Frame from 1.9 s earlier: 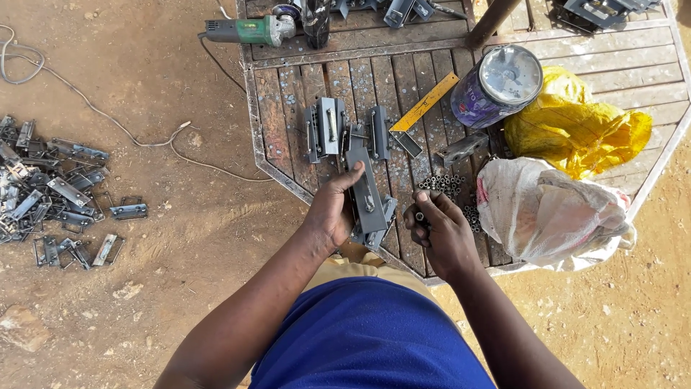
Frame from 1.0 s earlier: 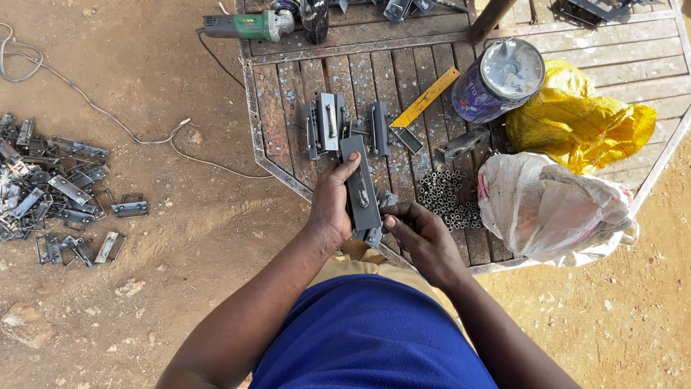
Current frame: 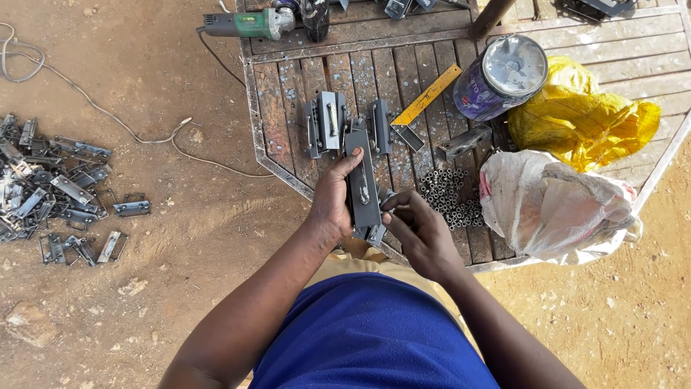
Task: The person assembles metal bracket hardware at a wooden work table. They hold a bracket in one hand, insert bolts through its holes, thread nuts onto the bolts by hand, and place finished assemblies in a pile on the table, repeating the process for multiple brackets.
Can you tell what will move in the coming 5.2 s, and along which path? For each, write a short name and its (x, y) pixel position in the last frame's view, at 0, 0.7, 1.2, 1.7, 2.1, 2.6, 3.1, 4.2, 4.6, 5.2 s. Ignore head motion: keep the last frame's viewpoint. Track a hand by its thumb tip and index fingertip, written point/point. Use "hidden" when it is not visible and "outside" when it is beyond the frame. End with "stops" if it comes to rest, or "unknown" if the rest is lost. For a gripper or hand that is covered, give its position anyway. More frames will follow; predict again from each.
dark gray metal bracket with handle: (363, 180) (357, 184) (357, 181) (362, 179) (375, 183) (380, 204) (383, 205) (381, 212) stops
dark gray metal bracket with handle: (356, 125) (356, 125) (356, 125) (356, 125) (356, 125) (356, 125) (356, 125) (367, 129) (382, 102) (387, 165)
handful of small steel nuts: (402, 214) hidden hidden hidden hidden hidden hidden hidden (434, 171) (419, 182)
left hand: (365, 150)/(363, 153) (364, 157)/(360, 162) (361, 153)/(358, 157) (369, 153)/(364, 157) (380, 157)/(378, 165) (381, 209)/(366, 185) (402, 187)/(374, 177) (366, 151)/(355, 150) (380, 118)/(375, 115) (385, 148)/(384, 160)
right hand: (383, 217)/(383, 208) (378, 207)/(380, 225) (383, 215)/(379, 212) (383, 213)/(391, 220) (395, 205)/(400, 225) (408, 194)/(403, 216) (420, 193)/(414, 213) (439, 175)/(425, 190) (438, 164)/(426, 158) (420, 165)/(409, 154)

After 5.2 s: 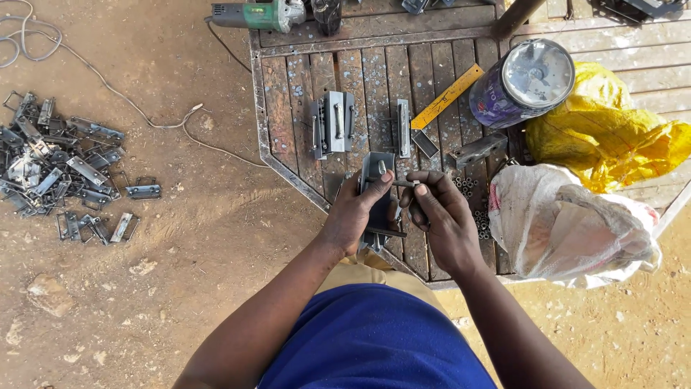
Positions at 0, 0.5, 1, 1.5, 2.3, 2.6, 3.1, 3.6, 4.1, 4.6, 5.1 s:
dark gray metal bracket with handle: (379, 198) (357, 227) (317, 252) (331, 259) (441, 303) (457, 302) (402, 251) (337, 241) (325, 241) (323, 243) (334, 244)
handful of small steel nuts: (418, 205) (415, 216) (403, 225) (390, 236) (477, 253) (467, 248) (440, 239) (410, 228) (401, 231) (409, 244) (408, 262)
left hand: (386, 166)/(384, 177) (377, 183)/(378, 190) (367, 200)/(370, 210) (376, 206)/(375, 210) (436, 228)/(429, 229) (450, 228)/(445, 229) (412, 199)/(413, 192) (376, 188)/(378, 195) (374, 189)/(378, 194) (365, 181)/(368, 194) (364, 178)/(364, 184)
right hand: (420, 189)/(410, 175) (407, 207)/(411, 204) (384, 219)/(389, 204) (397, 212)/(389, 228) (452, 247)/(456, 229) (476, 214)/(464, 249) (439, 207)/(427, 202) (375, 216)/(392, 198) (382, 216)/(388, 200) (405, 224)/(398, 210) (409, 234)/(390, 213)

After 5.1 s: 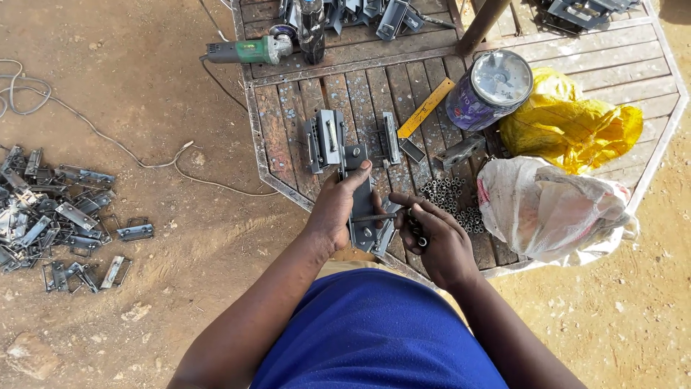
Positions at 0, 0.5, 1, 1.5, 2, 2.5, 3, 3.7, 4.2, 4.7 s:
dark gray metal bracket with handle: (361, 198) (369, 203) (371, 204) (372, 201) (367, 195) (372, 180) (375, 190) (383, 193) (383, 200) (380, 206)
handful of small steel nuts: (419, 236) (421, 231) (416, 231) (417, 223) (419, 215) hidden hidden hidden hidden hidden
left hand: (371, 161)/(370, 171) (381, 167)/(376, 179) (381, 167)/(376, 179) (384, 165)/(382, 174) (375, 156)/(371, 168) (382, 147)/(378, 156) (384, 153)/(381, 163) (395, 160)/(389, 169) (395, 168)/(388, 176) (390, 173)/(385, 181)
right hand: (416, 208)/(396, 194) (421, 207)/(411, 211) (414, 212)/(404, 213) (403, 212)/(401, 225) (403, 216)/(395, 204) (408, 193)/(398, 210) (415, 202)/(407, 218) (415, 212)/(410, 223) (419, 205)/(420, 237) (413, 211)/(410, 236)

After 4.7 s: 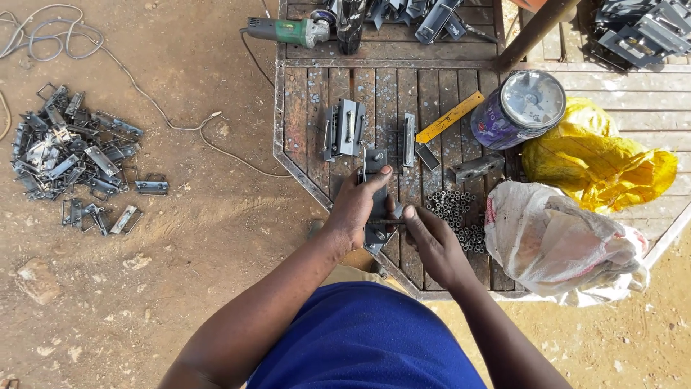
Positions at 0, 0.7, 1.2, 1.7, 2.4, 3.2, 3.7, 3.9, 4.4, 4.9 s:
dark gray metal bracket with handle: (376, 199) (379, 201) (383, 198) (389, 192) (390, 198) (396, 216) stops
handful of small steel nuts: hidden hidden hidden (427, 225) (455, 214) (441, 202) (431, 211) (435, 217) (438, 215) (440, 207)
left hand: (392, 168)/(387, 175) (395, 169)/(394, 176) (399, 168)/(398, 175) (405, 163)/(404, 173) (388, 172)/(391, 170) (389, 185)/(386, 177) (396, 186)/(392, 178) stops
right hand: (406, 208)/(399, 234) (414, 206)/(409, 239) (408, 222)/(411, 229) (431, 194)/(426, 225) (455, 186)/(443, 172) (425, 187)/(423, 174) (436, 174)/(427, 200) (434, 169)/(446, 208) (437, 170)/(442, 205) (437, 177)/(433, 192)

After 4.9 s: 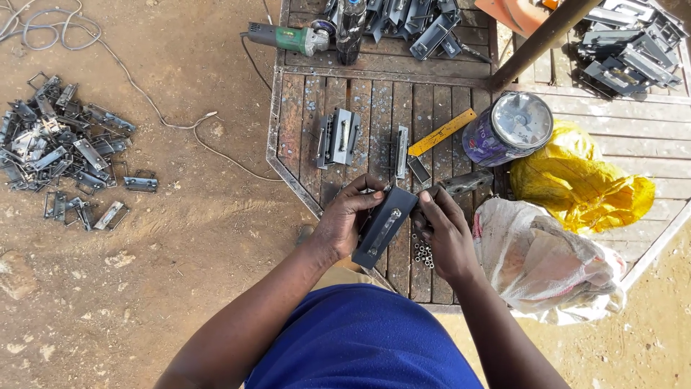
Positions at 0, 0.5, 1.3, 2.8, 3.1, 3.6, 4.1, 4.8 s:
dark gray metal bracket with handle: (384, 226) (383, 227) (388, 228) (382, 228) (376, 209) (384, 215) (401, 225) (420, 221)
handful of small steel nuts: (424, 223) (426, 227) (423, 228) (424, 235) (425, 242) (486, 240) hidden hidden
left hand: (382, 197)/(380, 189) (384, 199)/(380, 192) (388, 201)/(386, 192) (379, 194)/(381, 190) (366, 176)/(376, 186) (396, 191)/(388, 197) (408, 202)/(409, 202) (432, 200)/(432, 198)
right hand: (423, 193)/(418, 207) (423, 200)/(418, 205) (427, 186)/(421, 223) (424, 194)/(421, 212) (422, 221)/(415, 212) (487, 221)/(482, 207) (655, 224)/(680, 213) (652, 232)/(662, 228)

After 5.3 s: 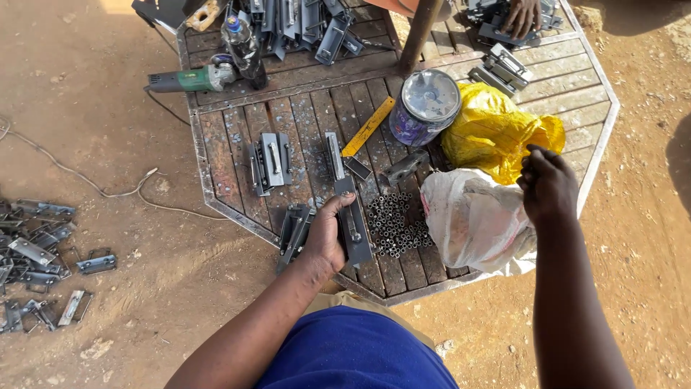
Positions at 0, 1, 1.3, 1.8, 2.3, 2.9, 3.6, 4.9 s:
dark gray metal bracket with handle: (352, 221) (327, 214) (326, 218) (326, 220) (304, 226) (262, 224) (264, 215) (275, 197)
handful of small steel nuts: hidden (373, 248) (372, 250) (368, 249) (340, 257) hidden hidden hidden
left hand: (351, 196)/(353, 195) (320, 188)/(319, 196) (319, 193)/(328, 193) (321, 196)/(328, 196) (301, 203)/(308, 199) (263, 199)/(266, 200) (261, 183)/(256, 161) (274, 176)/(283, 165)
right hand: (532, 154)/(529, 147) (359, 243)/(350, 231) (354, 249)/(348, 240) (352, 252)/(352, 242) (325, 263)/(329, 252) (271, 261)/(277, 261) (295, 224)/(289, 256) (287, 229)/(290, 232)

